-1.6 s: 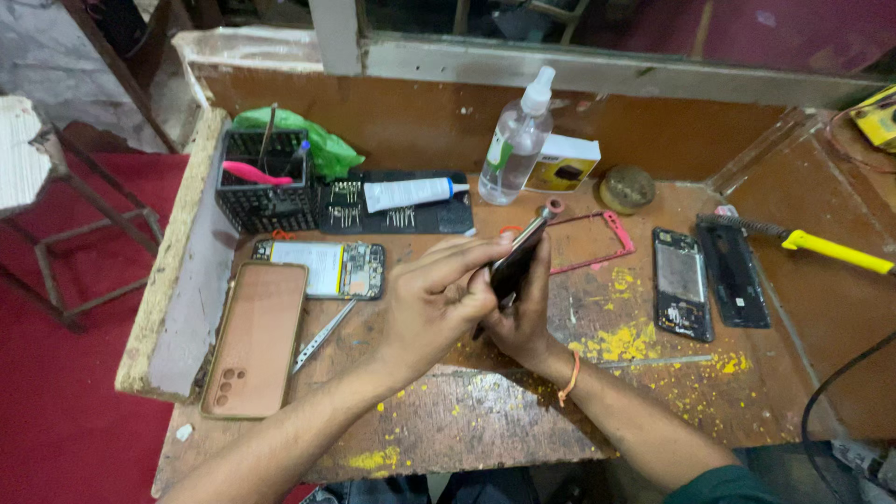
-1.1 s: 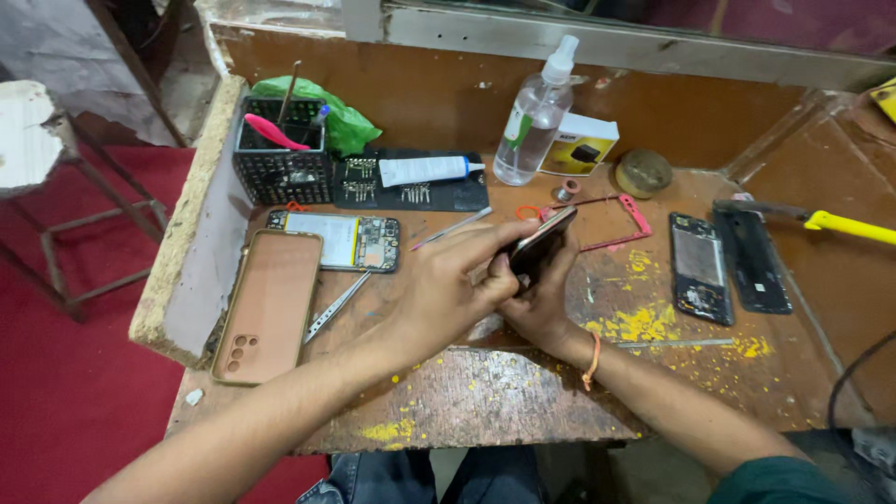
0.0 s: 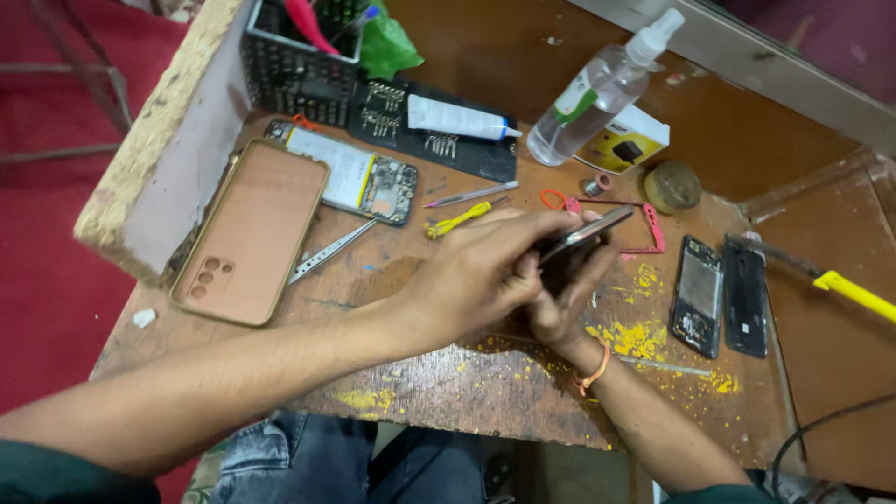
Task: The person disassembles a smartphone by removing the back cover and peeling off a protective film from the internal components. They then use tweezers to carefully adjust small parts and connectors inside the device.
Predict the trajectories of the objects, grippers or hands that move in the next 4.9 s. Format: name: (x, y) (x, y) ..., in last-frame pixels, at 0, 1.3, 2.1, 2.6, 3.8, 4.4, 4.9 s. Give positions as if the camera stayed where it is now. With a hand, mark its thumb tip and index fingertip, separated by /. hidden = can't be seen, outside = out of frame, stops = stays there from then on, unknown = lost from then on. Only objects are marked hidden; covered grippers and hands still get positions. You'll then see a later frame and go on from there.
smartphone body: (574, 241) (607, 272) (646, 269) (648, 261) (635, 263) (607, 258) (566, 314)
blue phone back cover: (574, 248) (608, 268) (645, 261) (646, 253) (637, 248) (632, 232) (594, 283)
left hand: (536, 268)/(567, 215) (554, 319)/(585, 267) (515, 289)/(552, 260) (569, 320)/(578, 270) (545, 309)/(574, 279) (571, 283)/(588, 247) (522, 339)/(515, 310)
right hand: (530, 274)/(590, 219) (587, 301)/(588, 244) (684, 281)/(624, 225) (688, 272)/(624, 217) (685, 257)/(616, 201) (591, 287)/(564, 206) (549, 363)/(521, 277)

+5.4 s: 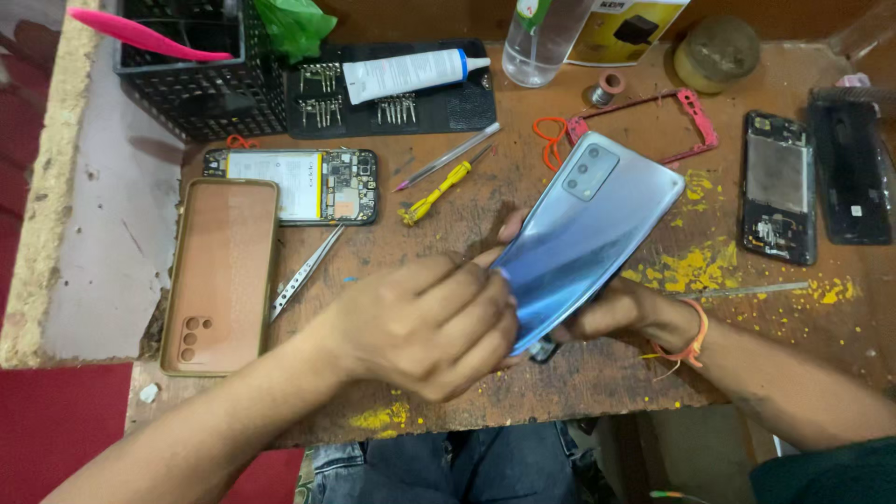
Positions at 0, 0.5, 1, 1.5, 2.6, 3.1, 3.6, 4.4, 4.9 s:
smartphone body: (560, 301) (571, 346) (549, 258) (531, 261) (546, 253) (559, 236) (542, 254) (528, 275) (527, 290)
blue phone back cover: (581, 241) (565, 255) (408, 136) (366, 114) (141, 51) (368, 60) (440, 144) (430, 143) (430, 143)
left hand: (519, 332)/(496, 296) (471, 317)/(483, 278) (301, 150)/(286, 111) (206, 108)/(206, 73) (78, 46)/(51, 20) (321, 120)/(242, 54) (394, 189)/(394, 131) (467, 240)/(472, 173) (464, 230)/(468, 198)
right hand: (584, 329)/(514, 245) (560, 333)/(481, 274) (565, 334)/(470, 274) (557, 332)/(465, 283) (563, 323)/(474, 273) (562, 313)/(482, 241) (543, 334)/(461, 247) (555, 293)/(464, 281) (529, 297)/(490, 279)

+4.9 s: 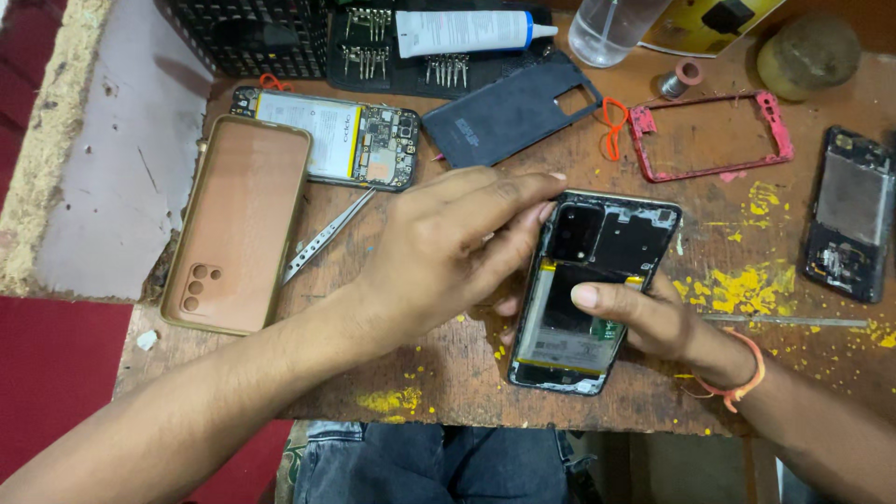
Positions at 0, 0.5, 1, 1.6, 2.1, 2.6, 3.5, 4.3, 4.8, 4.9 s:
smartphone body: (591, 291) (576, 320) (574, 319) (580, 308) (597, 280) (594, 277) (561, 326) (557, 332) (563, 317) (561, 316)
left hand: (540, 216)/(552, 181) (501, 282)/(539, 199) (511, 241)/(528, 201) (511, 239)/(520, 197) (488, 169)/(481, 154) (513, 222)/(532, 184) (528, 265)/(558, 220) (548, 253)/(538, 232) (502, 189)/(528, 173) (505, 187)/(523, 172)
right hand: (585, 297)/(539, 272) (575, 329)/(531, 305) (578, 317)/(552, 284) (583, 309)/(547, 277) (606, 274)/(558, 230) (603, 281)/(577, 235) (564, 327)/(539, 300) (557, 321)/(529, 267) (574, 306)/(546, 259) (577, 315)/(548, 260)

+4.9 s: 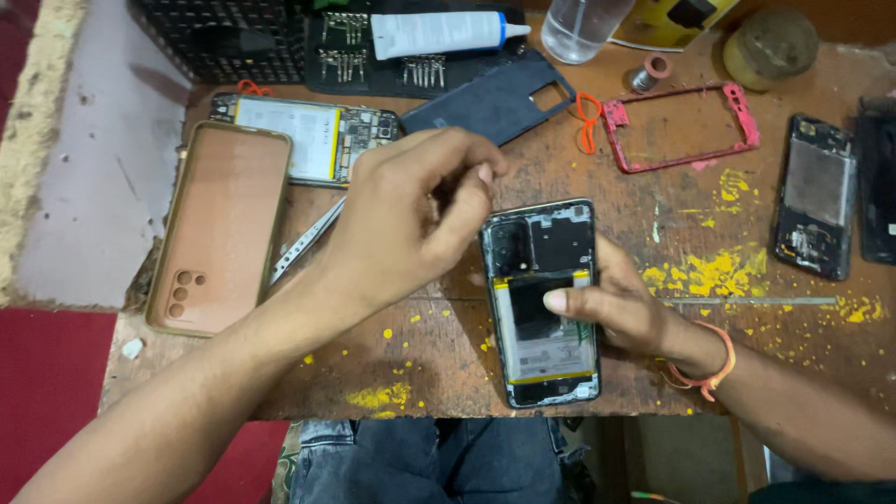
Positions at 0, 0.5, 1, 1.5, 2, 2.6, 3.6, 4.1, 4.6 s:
smartphone body: (543, 304) (544, 332) (555, 334) (565, 328) (530, 300) (534, 306) (542, 277) (538, 290) (535, 291)
left hand: (477, 178)/(494, 162) (551, 265)/(547, 204) (553, 300)/(548, 236) (543, 263)/(543, 227) (500, 208)/(506, 198) (502, 215)/(514, 195) (508, 200)/(515, 169) (508, 205)/(517, 179) (509, 207)/(516, 183)
right hand: (558, 302)/(528, 249) (568, 348)/(510, 262) (566, 353)/(515, 276) (566, 340)/(507, 293) (550, 258)/(548, 227) (545, 251)/(557, 236) (579, 249)/(577, 226) (561, 260)/(572, 249) (563, 260)/(578, 254)

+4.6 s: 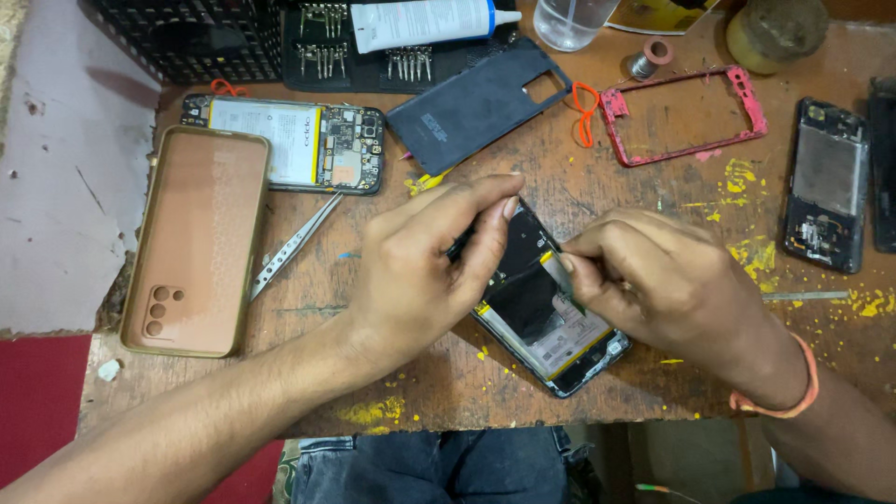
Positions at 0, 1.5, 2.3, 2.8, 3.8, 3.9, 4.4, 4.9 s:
smartphone body: (536, 298) (520, 279) (517, 284) (514, 291) (508, 315) (506, 315) (504, 329) (496, 327)
metal tweezers: (294, 245) (294, 245) (294, 245) (294, 245) (294, 245) (294, 245) (294, 245) (309, 214)
left hand: (505, 209)/(513, 183) (479, 173)/(499, 149) (474, 190)/(496, 156) (476, 189)/(495, 160) (494, 211)/(513, 191) (485, 212)/(511, 192) (488, 227)/(505, 209) (281, 256)/(282, 220)
right hand: (564, 263)/(581, 256) (582, 250)/(564, 239) (559, 269)/(556, 252) (542, 280)/(556, 258) (557, 237)/(556, 219) (555, 241)/(549, 220) (551, 292)/(541, 266) (556, 333)/(507, 235)

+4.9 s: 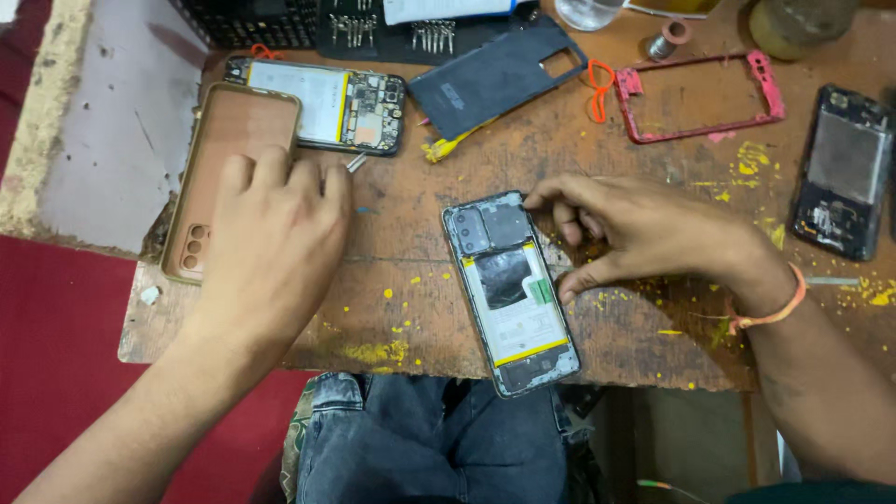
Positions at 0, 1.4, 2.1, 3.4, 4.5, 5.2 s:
smartphone body: (510, 293) (507, 276) (496, 278) stops
metal tweezers: (344, 174) (437, 253) (432, 258) (430, 281) (438, 284) (443, 282)
left hand: (317, 211)/(320, 178) (503, 244)/(495, 229) (494, 238)/(483, 220) (485, 259)/(486, 248) (489, 265)/(492, 249) (490, 263)/(494, 243)
right hand: (566, 301)/(525, 208) (530, 361)/(541, 291) (524, 368)/(530, 303) (523, 366)/(528, 300) stops

